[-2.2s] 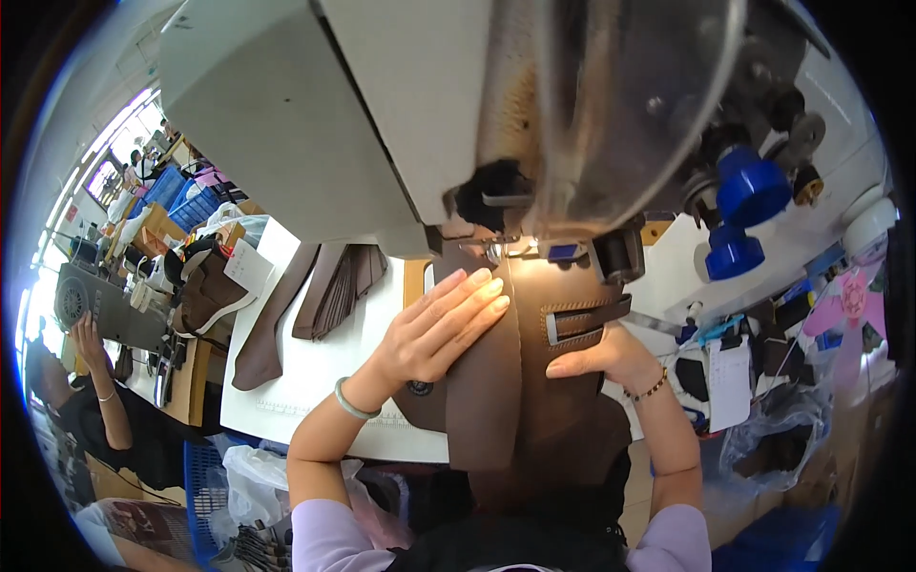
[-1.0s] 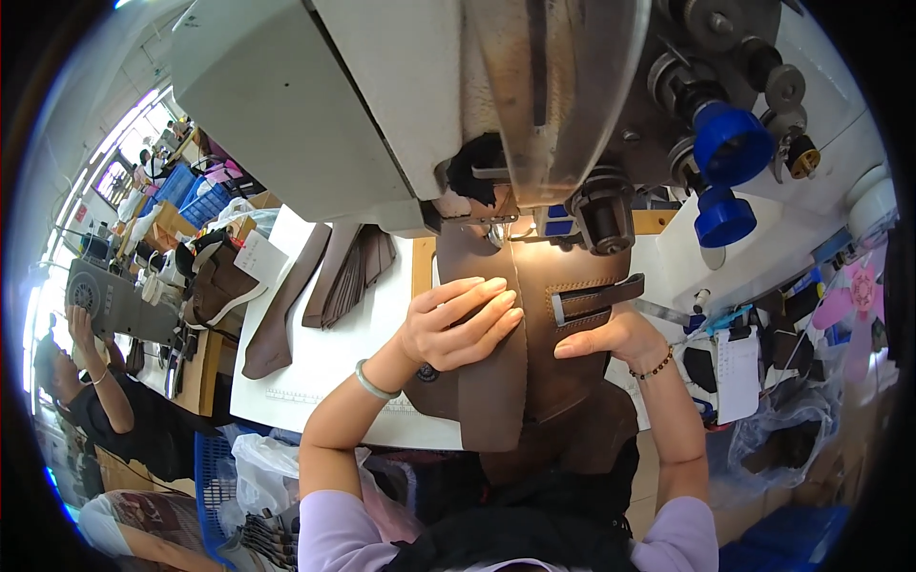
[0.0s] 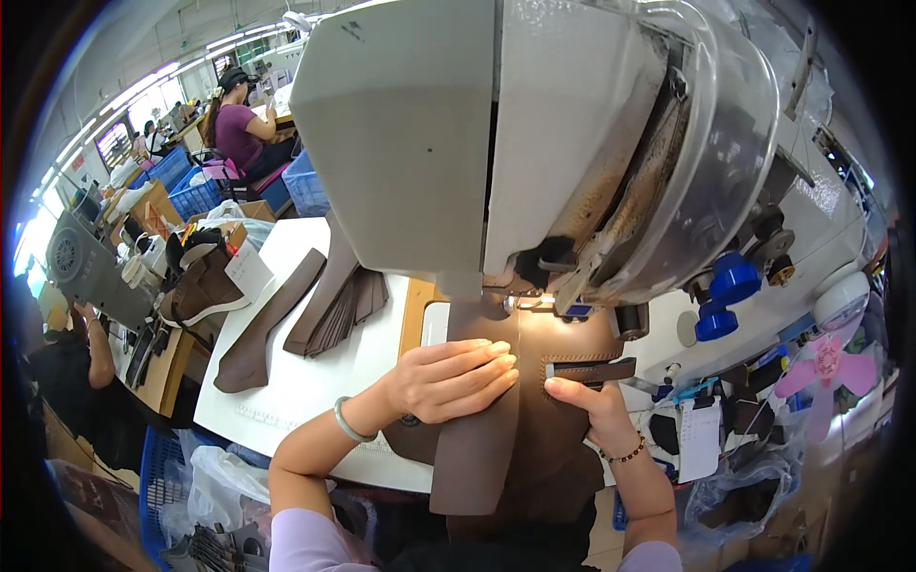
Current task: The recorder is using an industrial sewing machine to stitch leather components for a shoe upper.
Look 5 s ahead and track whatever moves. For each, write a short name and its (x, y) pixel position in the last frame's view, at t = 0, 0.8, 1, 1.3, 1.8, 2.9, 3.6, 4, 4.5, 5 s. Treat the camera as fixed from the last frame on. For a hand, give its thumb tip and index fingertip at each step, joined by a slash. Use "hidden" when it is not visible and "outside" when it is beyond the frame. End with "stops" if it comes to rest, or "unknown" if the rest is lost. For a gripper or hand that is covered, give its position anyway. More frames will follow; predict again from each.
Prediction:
brown leather shoe upper with strap: (545, 428) (543, 422) (544, 418) (537, 422) (529, 420) (535, 423) (537, 418) (539, 409) stops
brown leather strip: (478, 409) (474, 406) (476, 404) (471, 400) (466, 395) (474, 392) (474, 399) (475, 394) (474, 388) (471, 386)
left hand: (494, 379)/(507, 373) (490, 371)/(505, 361) (490, 366)/(504, 359) (487, 365)/(502, 359) (478, 379)/(494, 368) (490, 367)/(503, 362) (489, 373)/(502, 364) (489, 369)/(503, 355) (486, 364)/(503, 345) (482, 365)/(503, 344)
right hand: (550, 386)/(547, 364) (548, 379)/(544, 361) (548, 375)/(544, 359) (539, 395)/(528, 366) (537, 398)/(526, 363) (539, 395)/(533, 366) (546, 377)/(538, 359) (547, 366)/(538, 352) (547, 360)/(535, 344) (540, 371)/(535, 348)

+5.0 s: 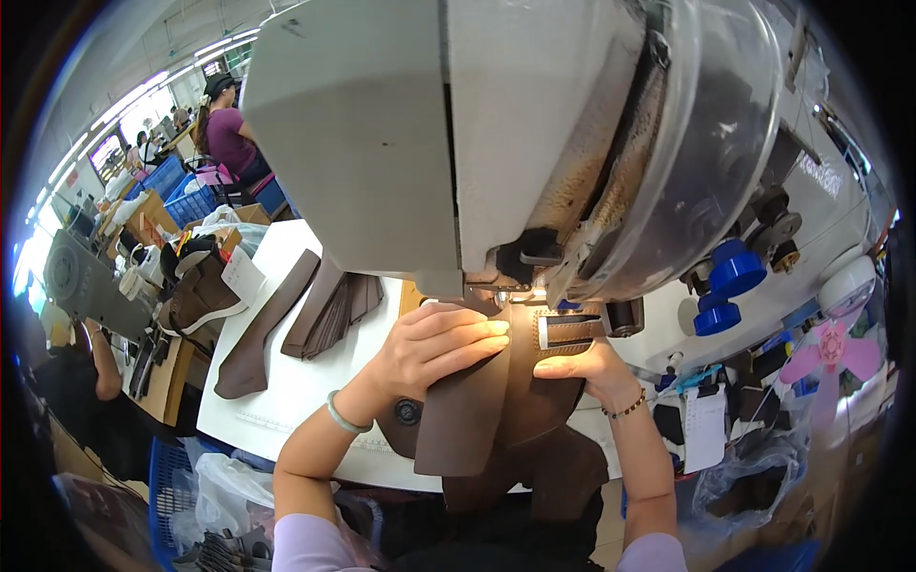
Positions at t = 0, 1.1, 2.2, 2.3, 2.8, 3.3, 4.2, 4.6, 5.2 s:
brown leather strip: (467, 383) (467, 384) (444, 374) (449, 374) (463, 375) (466, 375) (462, 370) (463, 373) (464, 364)
right hand: (537, 365)/(531, 342) (537, 365)/(533, 339) (541, 353)/(533, 320) (540, 353)/(534, 318) (547, 353)/(537, 320) (545, 353)/(540, 320) (546, 339)/(541, 305) (546, 340)/(539, 312) (572, 339)/(563, 317)

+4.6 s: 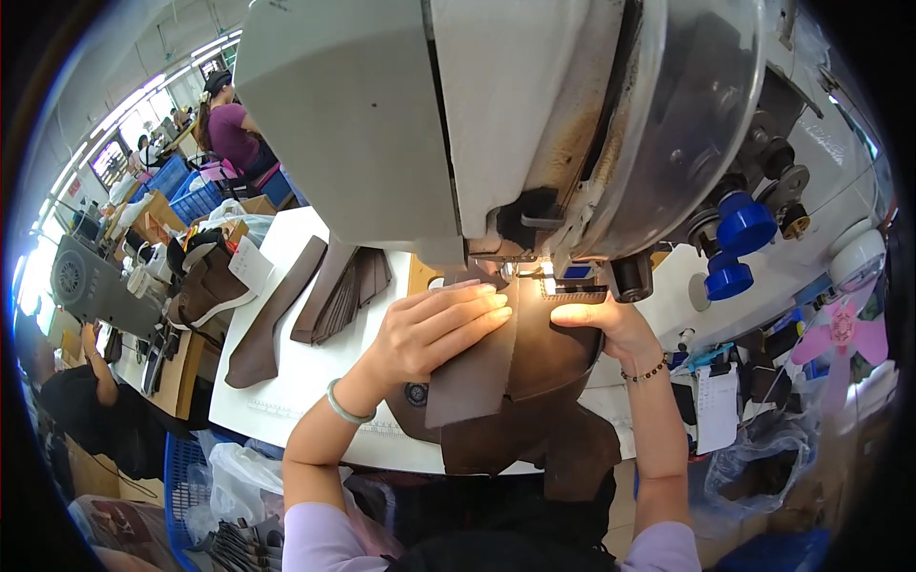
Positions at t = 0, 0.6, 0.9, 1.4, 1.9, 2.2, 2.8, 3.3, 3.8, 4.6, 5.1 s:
brown leather strip: (472, 350) (473, 341) (475, 343) (474, 340) (478, 336) (479, 338) (480, 338) (479, 334) (481, 344) (478, 337) (467, 327)
left hand: (474, 339)/(499, 309) (476, 339)/(499, 302) (473, 337)/(499, 307) (472, 347)/(493, 321) (478, 353)/(501, 329) (479, 352)/(503, 331) (485, 351)/(505, 331) (495, 345)/(511, 335) (493, 353)/(508, 341) (490, 342)/(505, 328) (468, 337)/(480, 304)
right hand: (556, 316)/(548, 288) (582, 314)/(572, 293) (624, 362)/(586, 336) (539, 422)/(529, 385) (536, 420)/(534, 383) (536, 424)/(534, 383) (535, 425)/(533, 382) (534, 428)/(527, 383) (553, 398)/(556, 354) (548, 389)/(553, 345) (543, 393)/(535, 359)

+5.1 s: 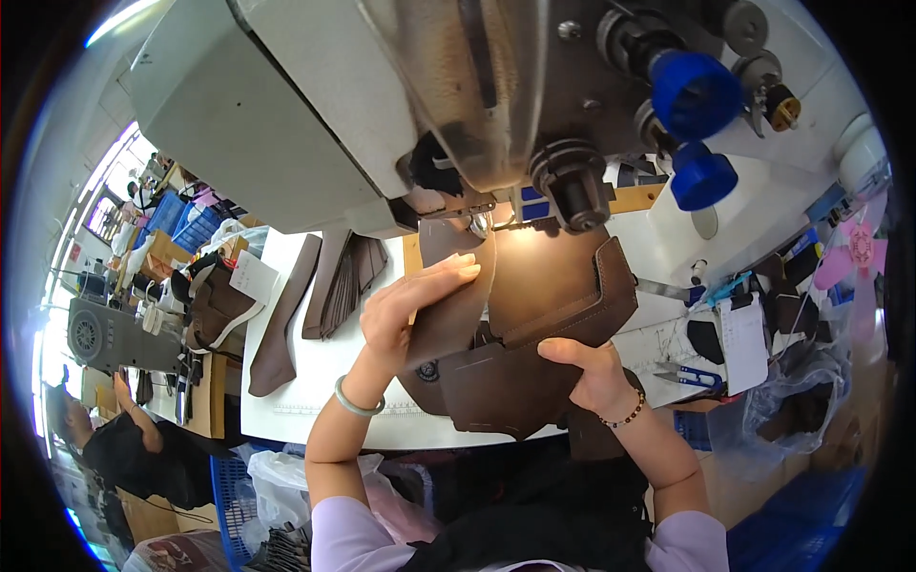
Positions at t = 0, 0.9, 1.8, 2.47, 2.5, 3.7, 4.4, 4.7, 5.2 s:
left hand: (456, 304)/(460, 267) (474, 318)/(497, 307) (486, 311)/(497, 307) (486, 320)/(497, 312) (486, 320)/(497, 312) (478, 302)/(493, 276) (443, 317)/(487, 292) (445, 325)/(492, 295) (444, 327)/(492, 296)
right hand: (547, 351)/(534, 315) (550, 344)/(537, 311) (550, 343)/(538, 310) (548, 348)/(543, 307) (548, 348)/(542, 308) (550, 313)/(545, 275) stops

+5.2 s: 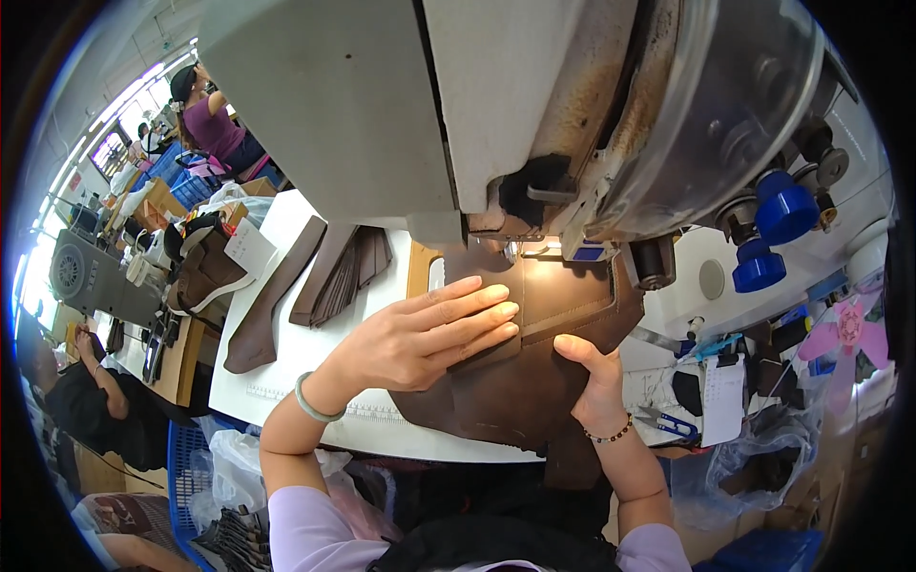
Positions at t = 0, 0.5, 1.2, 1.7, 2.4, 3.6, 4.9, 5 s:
left hand: (451, 343)/(507, 320) (444, 346)/(507, 319) (459, 328)/(495, 302) (451, 347)/(500, 307) (455, 330)/(500, 295) (463, 335)/(505, 303) stops
right hand: (559, 345)/(560, 305) (561, 343)/(561, 301) (559, 346)/(562, 306) (561, 349)/(566, 306) (563, 327)/(566, 292) (561, 313)/(563, 283) (555, 320)/(566, 276) (554, 320)/(564, 276)

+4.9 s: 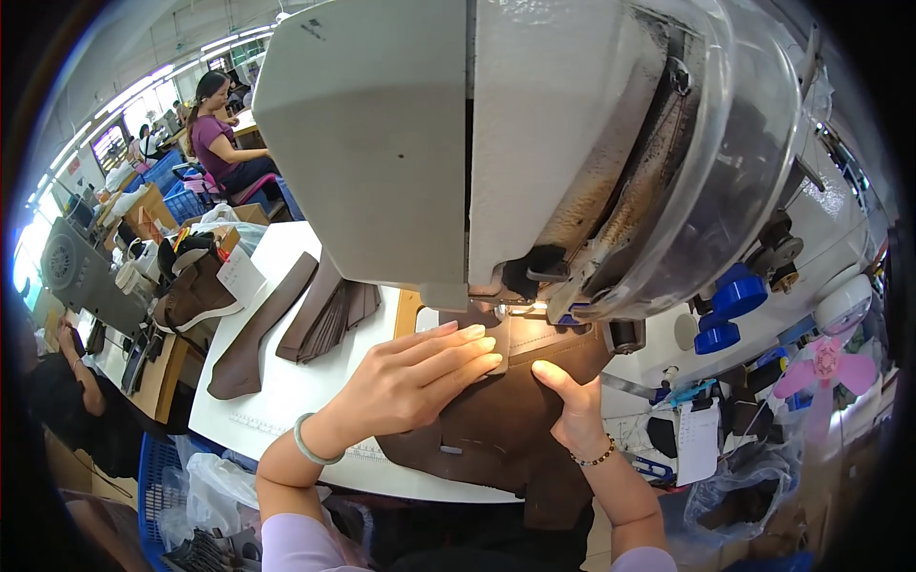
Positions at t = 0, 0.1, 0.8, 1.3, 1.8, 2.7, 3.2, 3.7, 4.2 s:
left hand: (455, 379)/(491, 353) (455, 378)/(491, 352) (472, 371)/(488, 348) (479, 367)/(485, 347) (477, 371)/(492, 355) (479, 377)/(491, 357) (479, 369)/(491, 349) (482, 364)/(491, 345) (480, 359)/(490, 342)
right hand: (536, 371)/(548, 330) (536, 371)/(546, 330) (567, 389)/(550, 383) (532, 395)/(524, 375) (533, 396)/(525, 373) (542, 403)/(524, 374) (537, 390)/(525, 364) stops

